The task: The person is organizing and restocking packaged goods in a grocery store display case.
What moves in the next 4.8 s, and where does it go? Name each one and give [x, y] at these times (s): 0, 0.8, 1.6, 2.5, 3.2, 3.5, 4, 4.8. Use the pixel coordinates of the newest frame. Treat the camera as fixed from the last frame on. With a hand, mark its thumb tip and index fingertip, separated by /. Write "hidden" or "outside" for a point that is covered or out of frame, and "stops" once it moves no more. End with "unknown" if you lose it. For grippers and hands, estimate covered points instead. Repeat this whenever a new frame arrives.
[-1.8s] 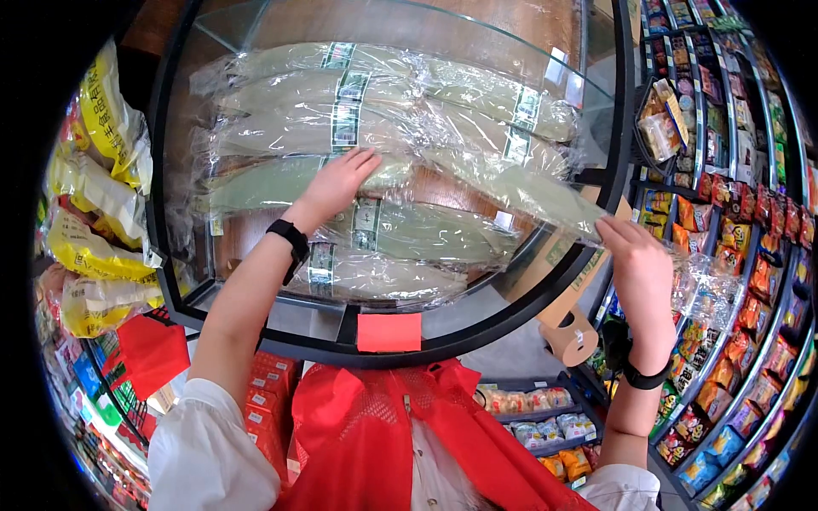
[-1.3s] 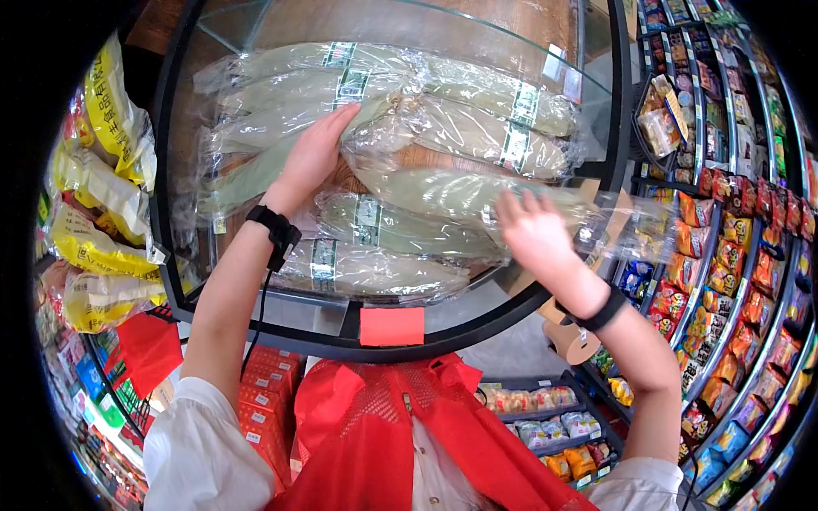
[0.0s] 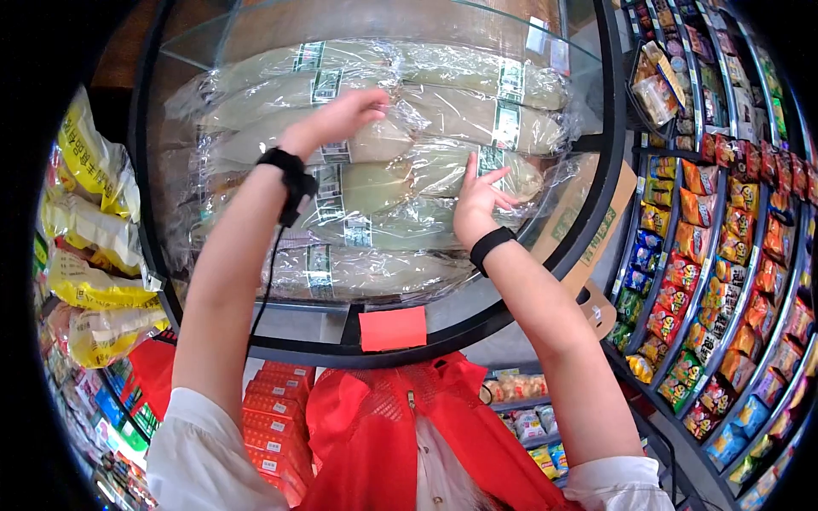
plastic-wrapped bundle of green leaves: [320, 192] [320, 192] [295, 209] [306, 249] stops
gray wire shopping cart: [128, 390] [128, 390] [128, 390] [126, 469] [152, 479] [166, 493] [191, 508] outside
left hand: [378, 114]/[381, 106] [296, 277]/[303, 256] [232, 220]/[234, 212] [145, 468]/[135, 471] [173, 464]/[174, 467] [191, 477]/[194, 482] [230, 503]/[233, 508] outside
right hand: [485, 192]/[474, 151] [444, 226]/[444, 215] [368, 231]/[363, 220] [304, 397]/[303, 385] [160, 463]/[152, 462] [166, 448]/[163, 445] [205, 478]/[204, 476] [283, 510]/[281, 507]

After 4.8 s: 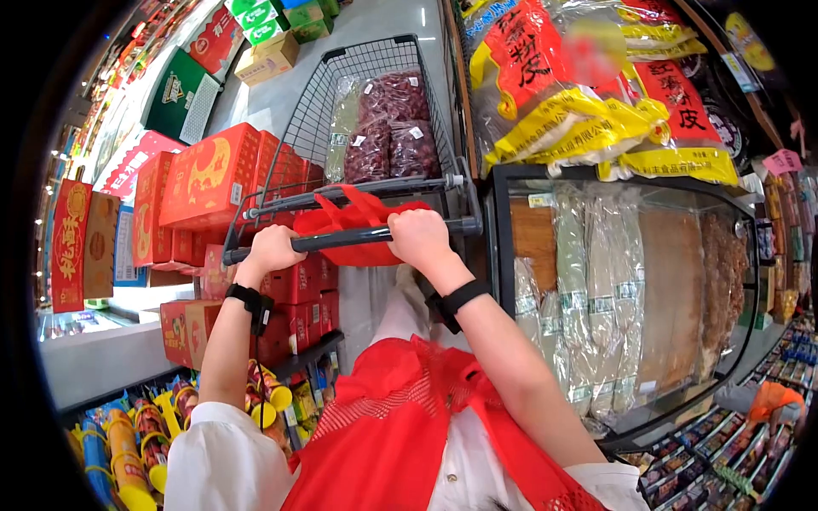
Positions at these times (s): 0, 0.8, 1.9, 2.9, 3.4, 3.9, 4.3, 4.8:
gray wire shopping cart: [368, 147] [351, 240] [384, 189] stops
plastic-wrapped bundle of green leaves: hidden hidden hidden [454, 216] [690, 384] [635, 323] [590, 272] [572, 259]
plastic-wrapped bundle of green leaves: [341, 130] [341, 130] [333, 196] [415, 187] [644, 353] [374, 295] [393, 283] [380, 289]
left hand: [302, 251]/[297, 246] [313, 373]/[315, 356] [342, 230]/[336, 229] [446, 319]/[436, 256] [600, 402]/[604, 383] [389, 340]/[379, 318] [389, 324]/[380, 304] [379, 326]/[368, 307]
right hand: [397, 229]/[401, 228] [422, 372]/[425, 366] [367, 239]/[361, 218] [445, 317]/[487, 273] [651, 417]/[660, 414] [626, 367]/[634, 358] [582, 297]/[599, 282] [555, 301]/[566, 273]

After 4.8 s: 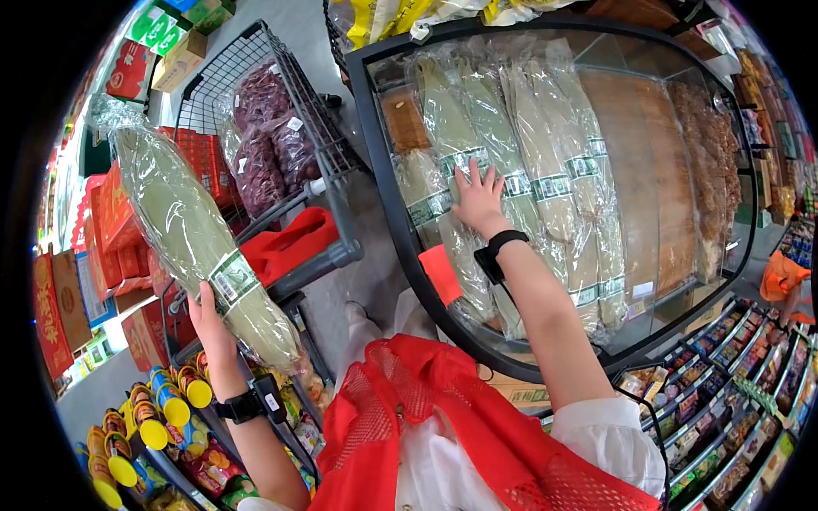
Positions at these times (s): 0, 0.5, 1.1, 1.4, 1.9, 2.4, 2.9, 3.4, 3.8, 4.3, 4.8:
plastic-wrapped bundle of pale dried leaves: [444, 230] [444, 230] [469, 267] [457, 246] [453, 244] [478, 253] [494, 215] [454, 237] [466, 262] [467, 262] [484, 272]
plastic-wrapped bundle of green leaves: [198, 243] [202, 243] [209, 246] [208, 242] [199, 239] [204, 239] [215, 237] stops
right hand: [456, 201]/[460, 163] [446, 198]/[442, 166] [440, 221]/[419, 188] [453, 226]/[463, 205] [428, 212]/[445, 182] [480, 177]/[488, 175] [557, 290]/[542, 288] [471, 227]/[474, 220] [490, 254]/[487, 255] [505, 285]/[506, 285] [523, 295]/[527, 289]

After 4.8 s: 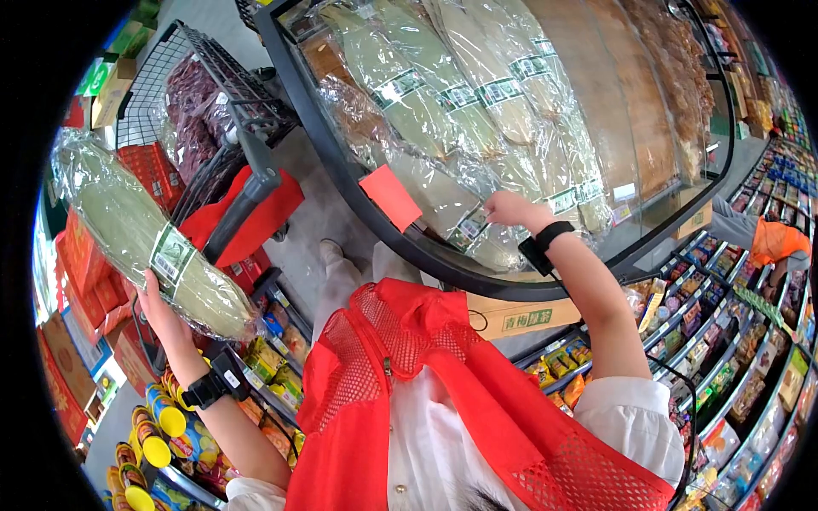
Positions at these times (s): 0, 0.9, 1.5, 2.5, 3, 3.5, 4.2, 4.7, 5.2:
plastic-wrapped bundle of green leaves: [441, 70] [441, 70] [441, 70] [441, 70] [424, 49] [431, 64] stops
gray wire shopping cart: [202, 128] [202, 128] [202, 128] [202, 128] [202, 128] [202, 128] [202, 128] [202, 128] [194, 161]
plastic-wrapped bundle of green leaves: [391, 77] [391, 77] [391, 77] [391, 77] [391, 77] [367, 61] [380, 55] [328, 42] [354, 51]
plastic-wrapped bundle of green leaves: [147, 233] [140, 237] [133, 239] [130, 222] [128, 226] [127, 226] [128, 240] [378, 57] [330, 96]
left hand: [145, 266]/[145, 253] [143, 273]/[143, 259] [141, 268]/[142, 259] [141, 254]/[146, 249] [140, 257]/[144, 256] [137, 261]/[141, 254] [138, 290]/[136, 277] [239, 212]/[214, 164] [177, 253]/[181, 246]
right hand: [485, 215]/[489, 209] [471, 199]/[475, 194] [412, 91]/[424, 60] [514, 55]/[519, 41] [436, 70]/[433, 49] [386, 76]/[399, 48] [378, 79]/[383, 56] [407, 111]/[414, 83] [353, 107]/[357, 90]

